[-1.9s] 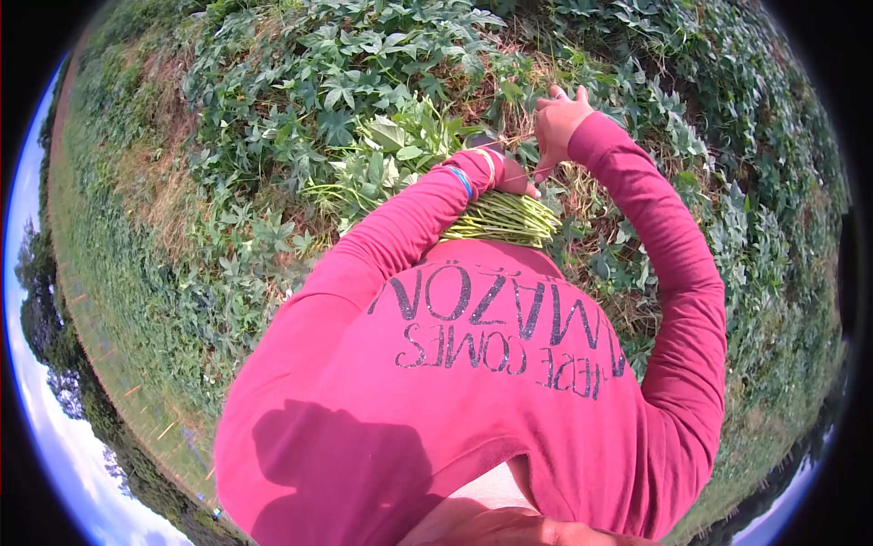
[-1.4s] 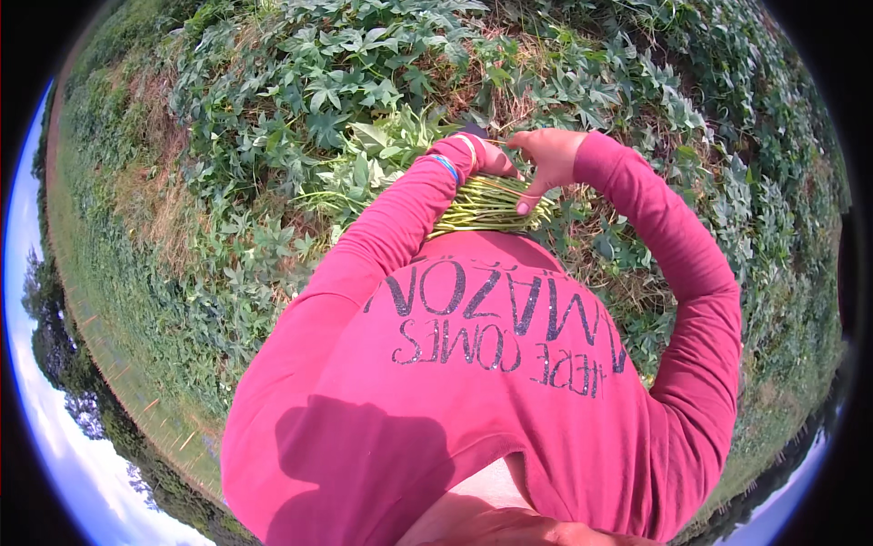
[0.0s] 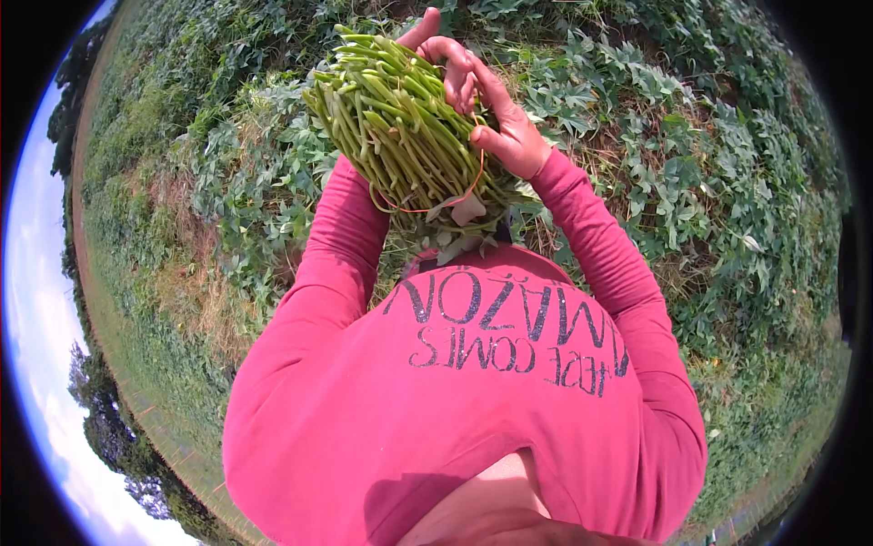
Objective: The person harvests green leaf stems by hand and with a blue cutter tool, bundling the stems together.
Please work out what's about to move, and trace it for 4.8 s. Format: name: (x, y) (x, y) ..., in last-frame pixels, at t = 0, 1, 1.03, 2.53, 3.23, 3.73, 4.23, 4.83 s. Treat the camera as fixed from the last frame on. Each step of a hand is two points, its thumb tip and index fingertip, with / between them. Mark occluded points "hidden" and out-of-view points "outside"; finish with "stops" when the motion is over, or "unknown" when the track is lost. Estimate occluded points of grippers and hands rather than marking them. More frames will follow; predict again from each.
large bundle of green leaf stems: (406, 143) (466, 150) (469, 150) (219, 87) hidden hidden hidden hidden
blue cutter: hidden hidden hidden hidden (538, 165) (534, 159) (557, 261) (583, 345)
orange rubber band: (443, 205) (451, 137) (455, 137) hidden hidden hidden hidden hidden
left hand: (417, 27)/(459, 64) (451, 166)/(424, 137) (452, 165)/(425, 138) (407, 197)/(396, 194) (436, 206)/(426, 194) (421, 199)/(412, 190) (447, 197)/(440, 177) (434, 232)/(422, 236)
right hand: (467, 133)/(473, 59) (502, 130)/(462, 145) (504, 129)/(463, 144) (292, 162)/(291, 149) (542, 174)/(545, 173) (536, 170)/(539, 172) (545, 273)/(545, 272) (565, 377)/(567, 352)

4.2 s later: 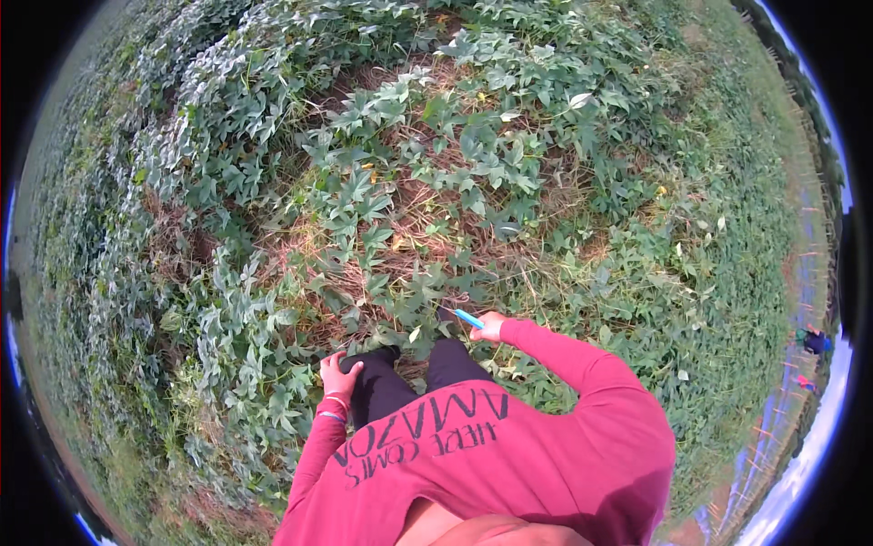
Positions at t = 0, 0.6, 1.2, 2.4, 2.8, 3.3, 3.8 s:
blue cutter: (468, 319) (528, 382) (542, 379) (464, 317) (452, 272) (438, 299) (381, 312)
left hand: (357, 367)/(340, 358) (365, 417)/(364, 422) (369, 370)/(365, 374) (360, 369)/(361, 374) (353, 350)/(354, 354) (384, 368)/(382, 375) (378, 425)/(376, 429)
right hand: (470, 337)/(471, 334) (541, 414)/(526, 395) (534, 409)/(527, 400) (469, 342)/(468, 337) (448, 295)/(455, 289) (435, 314)/(443, 308) (410, 328)/(420, 315)

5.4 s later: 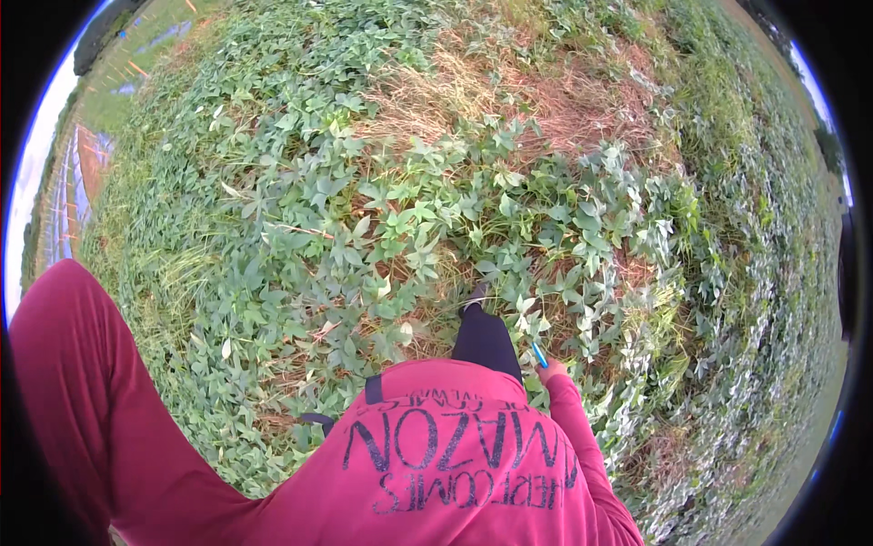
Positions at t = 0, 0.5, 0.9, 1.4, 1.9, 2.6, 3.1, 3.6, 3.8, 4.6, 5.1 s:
blue cutter: (539, 355) (577, 288) (563, 246) (606, 162) (610, 136) (613, 61) (626, 35) outside outside outside outside
left hand: (198, 421)/(205, 377) outside unknown
right hand: (531, 367)/(537, 365) (576, 298)/(581, 301) (554, 252)/(561, 255) (601, 166)/(608, 174) (603, 133)/(608, 140) (616, 61)/(618, 66) (623, 35)/(628, 41) outside outside outside outside

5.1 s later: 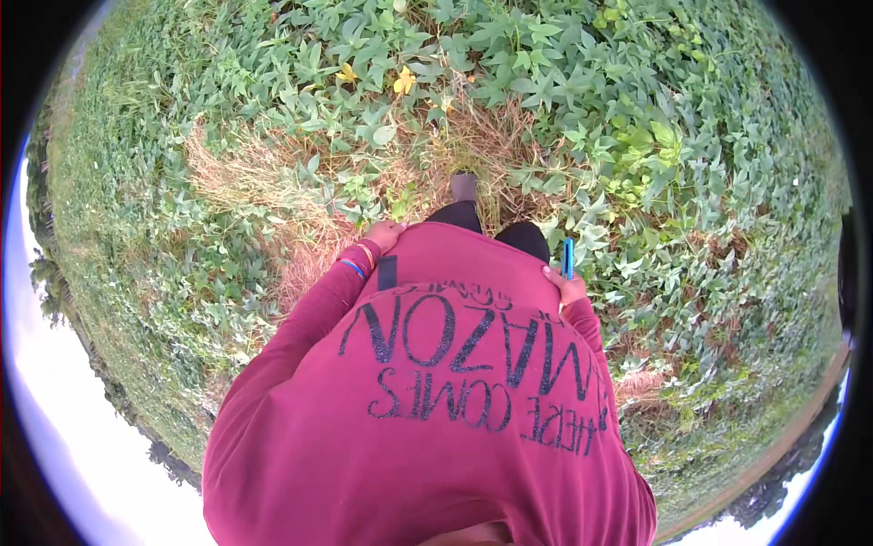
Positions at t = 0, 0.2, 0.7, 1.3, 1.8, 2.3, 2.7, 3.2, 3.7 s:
blue cutter: (567, 259) (600, 244) (604, 190) (576, 81) (572, 70) (497, 79) (512, 161) (537, 119) (562, 153)
small bunch of leafy stems: hidden hidden hidden hidden hidden (503, 42) (508, 108) (485, 117) (510, 132)
left hand: (407, 218)/(401, 226) (412, 222)/(403, 229) (465, 215)/(455, 219) (507, 218)/(502, 221) (504, 245)/(500, 247) (487, 213)/(484, 220) (509, 133)/(517, 140) (475, 139)/(479, 145) (496, 150)/(501, 158)
right hand: (550, 266)/(555, 270) (578, 244)/(579, 257) (598, 207)/(610, 198) (575, 85)/(571, 88) (564, 73)/(566, 79) (523, 77)/(510, 70) (522, 162)/(514, 146) (536, 118)/(545, 123) (557, 153)/(563, 160)

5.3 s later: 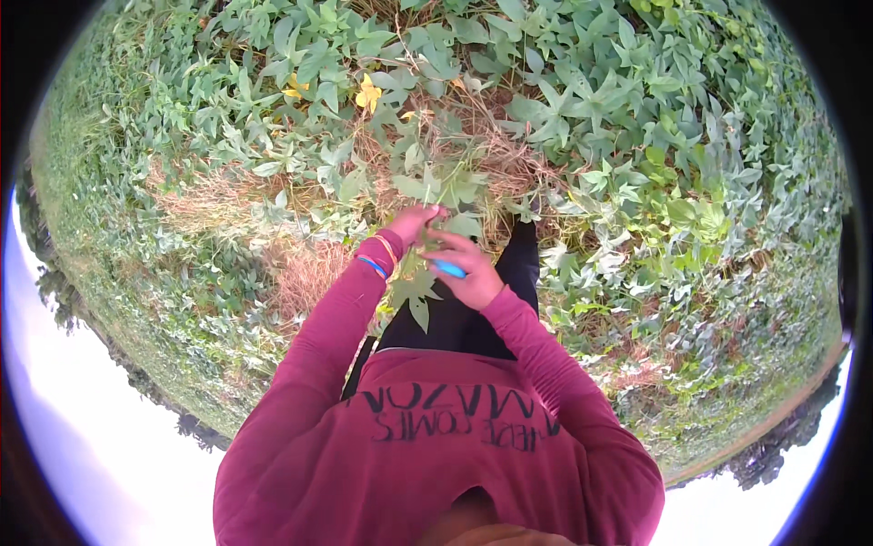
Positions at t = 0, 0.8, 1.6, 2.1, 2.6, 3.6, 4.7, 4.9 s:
blue cutter: (447, 268) (522, 188) (545, 182) (567, 187) (614, 94) (593, 236) (661, 68) (553, 102)
small bunch of leafy stems: (439, 205) (463, 212) (475, 274) (525, 236) (524, 139) (527, 221) (501, 188) (491, 179)
left hand: (430, 205)/(440, 213) (457, 234)/(457, 231) (466, 263)/(467, 270) (529, 214)/(531, 215) (535, 143)/(531, 148) (513, 238)/(506, 244) (500, 183)/(505, 178) (480, 157)/(484, 157)
right hand: (438, 260)/(431, 244) (500, 196)/(508, 188) (541, 196)/(546, 199) (575, 196)/(576, 194) (618, 116)/(617, 103) (584, 238)/(589, 247) (644, 80)/(650, 71) (565, 120)/(565, 114)

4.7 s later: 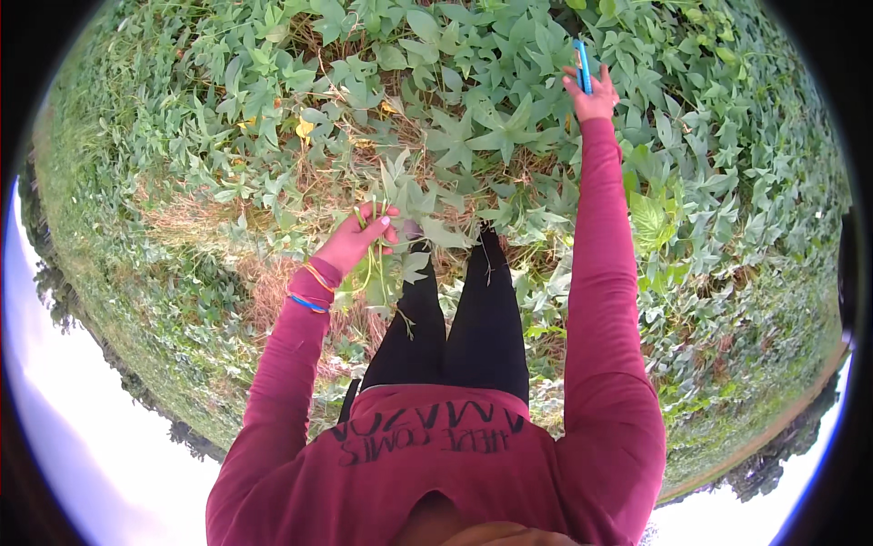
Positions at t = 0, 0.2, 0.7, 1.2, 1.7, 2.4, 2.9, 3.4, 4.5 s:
blue cutter: (582, 67) (460, 123) (463, 269) (469, 280) (515, 170) (549, 161) (531, 193) (504, 243) (498, 267)
small bunch of leafy stems: (390, 218) (389, 209) (471, 226) (461, 232) (465, 220) (462, 221) (432, 188) (265, 154) (398, 262)
left hand: (386, 214)/(397, 208) (375, 189)/(384, 188) (485, 216)/(476, 217) (472, 238)/(460, 234) (479, 239)/(466, 235) (470, 240)/(465, 223) (430, 203)/(441, 182) (249, 165)/(257, 149) (430, 248)/(426, 252)
right hand: (562, 84)/(570, 73) (474, 140)/(475, 134) (467, 273)/(463, 257) (476, 270)/(477, 257) (532, 178)/(537, 176) (532, 175)/(536, 179) (496, 188)/(498, 183) (502, 249)/(513, 241) (492, 272)/(493, 264)

